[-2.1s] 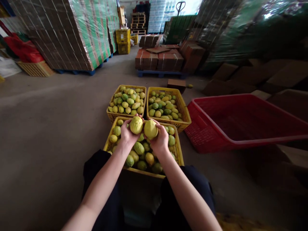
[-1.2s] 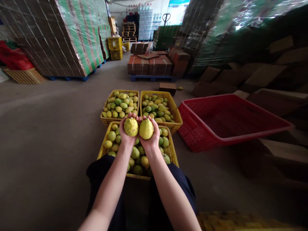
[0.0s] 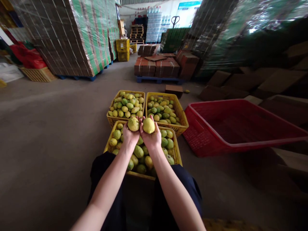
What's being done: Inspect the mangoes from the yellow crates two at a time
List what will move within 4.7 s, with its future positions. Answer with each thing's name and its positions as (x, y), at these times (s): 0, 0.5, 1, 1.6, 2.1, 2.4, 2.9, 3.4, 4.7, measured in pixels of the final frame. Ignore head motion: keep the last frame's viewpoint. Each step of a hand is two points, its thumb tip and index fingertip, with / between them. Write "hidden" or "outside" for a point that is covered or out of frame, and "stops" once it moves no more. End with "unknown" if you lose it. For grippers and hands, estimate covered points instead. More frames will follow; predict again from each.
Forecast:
bumpy yellow-green mango: (133, 124) (137, 127) (133, 127) (131, 132) (128, 129) (126, 126) (125, 126) (120, 124) (124, 131)
smooth yellow-green mango: (149, 126) (149, 126) (151, 130) (149, 134) (144, 129) (143, 125) (139, 127) (138, 128) (130, 97)
left hand: (129, 121)/(134, 117) (134, 124)/(137, 119) (127, 117)/(129, 120) (126, 115)/(127, 125) (126, 122)/(127, 121) (122, 124)/(128, 119) (121, 123)/(125, 119) (116, 117)/(123, 115) (118, 125)/(124, 124)
right hand: (154, 121)/(151, 118) (155, 121)/(153, 121) (156, 117)/(148, 121) (151, 121)/(147, 126) (148, 119)/(141, 121) (145, 120)/(144, 121) (140, 122)/(140, 121) (138, 129)/(140, 125) (126, 100)/(129, 98)

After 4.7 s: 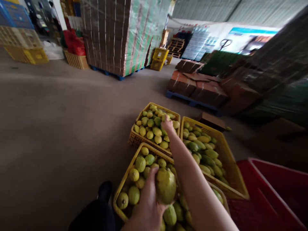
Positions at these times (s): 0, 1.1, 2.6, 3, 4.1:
bumpy yellow-green mango: (166, 185) (157, 206) hidden hidden hidden
left hand: (155, 166)/(165, 169) (160, 196)/(164, 194) (137, 204)/(139, 209) (137, 206)/(140, 202) (137, 177)/(140, 174)

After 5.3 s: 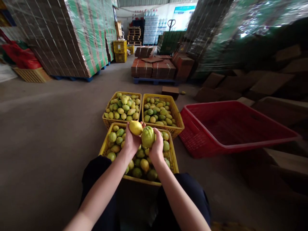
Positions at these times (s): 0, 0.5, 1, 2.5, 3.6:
bright yellow mango: (136, 128) (133, 129) (140, 132) (132, 132) (128, 130)
large wrinkled green mango: hidden hidden (153, 136) (142, 135) (140, 134)
left hand: (128, 123)/(137, 122) (126, 119)/(130, 120) (139, 128)/(140, 129) (132, 128)/(131, 128) (132, 125)/(129, 124)

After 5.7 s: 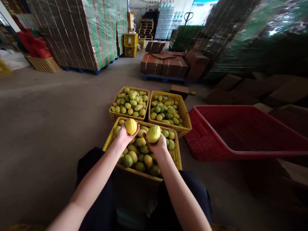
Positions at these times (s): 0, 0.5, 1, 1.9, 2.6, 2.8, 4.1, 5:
bright yellow mango: (131, 126) (130, 127) (134, 132) (132, 135) (132, 129) (133, 129) (130, 128) (134, 126)
large wrinkled green mango: (154, 134) (149, 134) (152, 133) (143, 140) (144, 131) (145, 130) (148, 134) (150, 133)
right hand: (156, 131)/(155, 127) (155, 128)/(150, 129) (157, 125)/(152, 128) (148, 133)/(145, 137) (149, 127)/(145, 128) (141, 129)/(147, 125) (150, 126)/(148, 127) (153, 127)/(150, 128)

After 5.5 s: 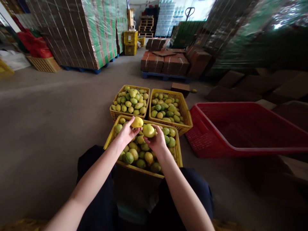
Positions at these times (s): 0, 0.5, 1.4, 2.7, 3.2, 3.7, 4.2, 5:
bright yellow mango: (137, 123) (140, 121) (129, 127) (132, 126) (134, 127) (136, 124) (132, 121) (128, 123)
large wrinkled green mango: (149, 131) (150, 131) (149, 135) (150, 132) (149, 131) (151, 128) (151, 129) (155, 129)
left hand: (135, 117)/(138, 118) (142, 123)/(138, 114) (127, 119)/(131, 119) (129, 121)/(133, 120) (130, 121)/(135, 121) (138, 120)/(139, 121) (134, 118)/(136, 120) (119, 116)/(136, 123)
right hand: (152, 124)/(149, 126) (155, 121)/(151, 122) (153, 126)/(149, 125) (154, 125)/(150, 125) (152, 126)/(149, 125) (149, 126)/(152, 124) (150, 128)/(148, 127) (165, 122)/(147, 127)

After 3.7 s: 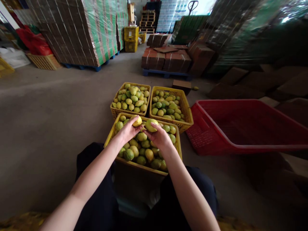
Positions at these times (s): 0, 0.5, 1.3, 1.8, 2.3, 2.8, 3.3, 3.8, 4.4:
bright yellow mango: (137, 121) (132, 118) (129, 120) (132, 118) (135, 117) (138, 120) (141, 124) (140, 118) (137, 112)
large wrinkled green mango: (152, 125) (152, 126) (155, 125) (154, 125) (153, 124) (153, 125) (156, 129) (162, 129) (167, 124)
left hand: (139, 117)/(140, 118) (135, 115)/(136, 117) (119, 113)/(137, 120) (127, 111)/(136, 119) (135, 114)/(138, 118) (144, 132)/(138, 110) (145, 136)/(143, 114) (144, 129)/(137, 109) (138, 115)/(140, 105)
right hand: (150, 123)/(153, 121) (150, 125)/(148, 124) (166, 119)/(148, 124) (165, 119)/(150, 124) (161, 120)/(149, 123) (144, 137)/(159, 119) (150, 142)/(160, 120) (156, 140)/(166, 120) (164, 130)/(171, 113)

